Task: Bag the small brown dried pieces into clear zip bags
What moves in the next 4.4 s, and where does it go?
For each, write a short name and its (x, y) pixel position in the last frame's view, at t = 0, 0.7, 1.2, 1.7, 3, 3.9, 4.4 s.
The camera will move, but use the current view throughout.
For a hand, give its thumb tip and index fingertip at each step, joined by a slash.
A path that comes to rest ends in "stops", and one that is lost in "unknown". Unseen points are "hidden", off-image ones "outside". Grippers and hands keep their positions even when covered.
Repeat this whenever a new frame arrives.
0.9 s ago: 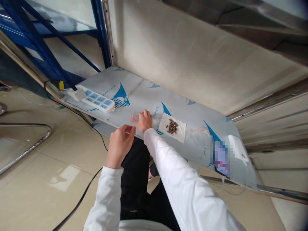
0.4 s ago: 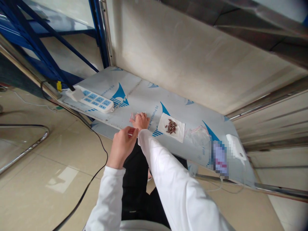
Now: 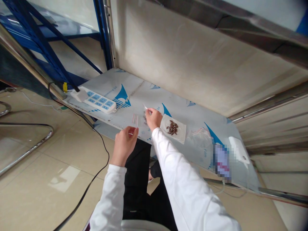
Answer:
small clear zip bag: (147, 110) (173, 145) (172, 153) (172, 155) (178, 152) (176, 127) (192, 124)
left hand: (138, 129)/(137, 132) (177, 141)/(174, 143) (178, 147)/(172, 150) (179, 148)/(173, 151) (176, 148)/(173, 147) (159, 135)/(156, 137) (156, 135)/(153, 137)
right hand: (147, 111)/(146, 110) (178, 146)/(173, 144) (177, 151)/(172, 155) (178, 150)/(173, 151) (171, 161)/(178, 141) (178, 131)/(177, 125) (189, 129)/(189, 121)

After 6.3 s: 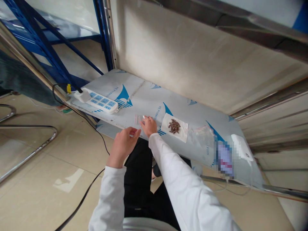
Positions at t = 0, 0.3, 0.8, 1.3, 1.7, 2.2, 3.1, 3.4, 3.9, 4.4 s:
small clear zip bag: (141, 120) (142, 120) (142, 122) (143, 122) (149, 119) (168, 142) (183, 154) (184, 156) (178, 151) (176, 148)
left hand: (140, 131)/(138, 134) (141, 132)/(140, 134) (143, 132)/(140, 134) (143, 133)/(141, 135) (148, 124)/(147, 128) (173, 137)/(171, 138) (179, 150)/(177, 153) (182, 149)/(179, 147) (182, 146)/(181, 146) (175, 140)/(178, 140)
right hand: (141, 122)/(141, 121) (141, 122)/(140, 121) (141, 126)/(140, 124) (141, 128)/(140, 129) (156, 123)/(155, 124) (174, 143)/(171, 139) (191, 151)/(189, 153) (175, 163)/(183, 139) (170, 155)/(177, 141) (169, 153)/(177, 138)

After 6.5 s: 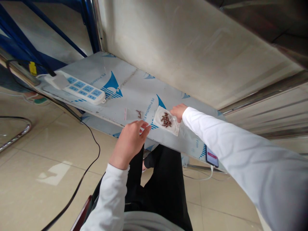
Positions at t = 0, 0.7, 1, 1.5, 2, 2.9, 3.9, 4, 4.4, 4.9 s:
small clear zip bag: (172, 116) (177, 118) (193, 121) (192, 126) hidden hidden hidden hidden hidden hidden
small clear zip bag: (135, 115) (135, 115) (135, 115) (135, 115) (135, 115) (126, 120) (160, 137) (161, 138) stops
left hand: (150, 126)/(150, 128) (151, 129)/(150, 129) (151, 129)/(149, 130) (155, 133)/(153, 134) (152, 132)/(150, 132) (128, 122)/(129, 124) (171, 135)/(166, 135) (172, 136)/(167, 137) (175, 136)/(171, 140) (174, 137)/(168, 140)

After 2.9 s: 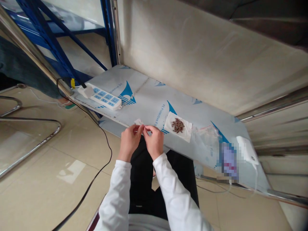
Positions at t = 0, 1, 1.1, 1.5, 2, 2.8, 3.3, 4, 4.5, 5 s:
small clear zip bag: (140, 124) (172, 143) (173, 144) (176, 146) (174, 146) (179, 147) (182, 124) (195, 114) (203, 134) hidden
left hand: (143, 126)/(143, 129) (183, 141)/(178, 140) (184, 142)/(179, 142) (188, 142)/(183, 146) (186, 142)/(180, 145) (184, 144)/(184, 143) (176, 136)/(172, 138) (164, 135)/(161, 136) stops
right hand: (145, 127)/(143, 127) (180, 144)/(176, 142) (182, 145)/(177, 144) (186, 145)/(181, 145) (185, 145)/(180, 147) (181, 153)/(185, 139) (183, 131)/(184, 123) (193, 120)/(198, 111) (194, 133)/(202, 128) (221, 133)/(221, 126)

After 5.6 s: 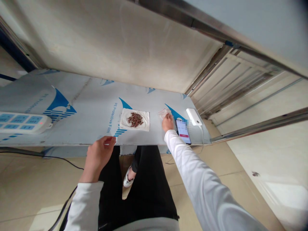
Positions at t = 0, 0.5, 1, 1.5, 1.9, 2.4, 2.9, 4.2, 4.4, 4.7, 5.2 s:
bunch of empty clear zip bags: (166, 117) (165, 116) (164, 115) (104, 98) (80, 117) (85, 115) (91, 116) stops
small clear zip bag: hidden hidden hidden hidden hidden (55, 138) (47, 141) (119, 132) (119, 136) (117, 136) (114, 141)
left hand: (114, 139)/(114, 140) (112, 138)/(112, 140) (105, 139)/(106, 141) (93, 139)/(97, 142) (80, 142)/(84, 145) (86, 141)/(90, 143) (43, 146)/(44, 147) (112, 135)/(118, 135) (124, 142)/(125, 143) (114, 133)/(115, 135) (118, 136)/(119, 136)
right hand: (164, 119)/(166, 114) (166, 112)/(168, 111) (166, 118)/(165, 115) (108, 101)/(109, 99) (73, 125)/(82, 108) (78, 119)/(82, 108) (60, 139)/(57, 140) (130, 126)/(131, 127) (132, 126)/(134, 124) (127, 130)/(125, 127) (118, 135)/(119, 134)

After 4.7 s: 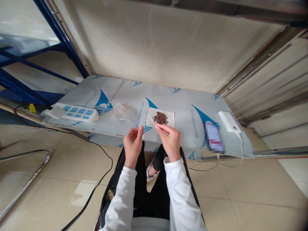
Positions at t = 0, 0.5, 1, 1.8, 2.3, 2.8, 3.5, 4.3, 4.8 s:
small clear zip bag: (150, 131) (147, 135) (149, 138) (151, 137) (151, 135) (152, 139) (149, 137) (149, 137) (151, 138)
pinch of brown dried pieces: hidden hidden hidden hidden hidden hidden (161, 119) (160, 118) (149, 134)
left hand: (145, 128)/(145, 130) (149, 131)/(149, 131) (150, 137)/(150, 138) (150, 133)/(148, 135) (147, 133)/(147, 135) (156, 148)/(154, 127) (152, 137)/(150, 132) (154, 137)/(150, 128) (159, 139)/(155, 131)
right hand: (157, 127)/(155, 124) (149, 130)/(149, 129) (149, 133)/(146, 135) (152, 132)/(153, 130) (153, 131)/(152, 129) (154, 140)/(153, 135) (162, 120)/(159, 117) (160, 117)/(159, 116) (150, 136)/(147, 132)

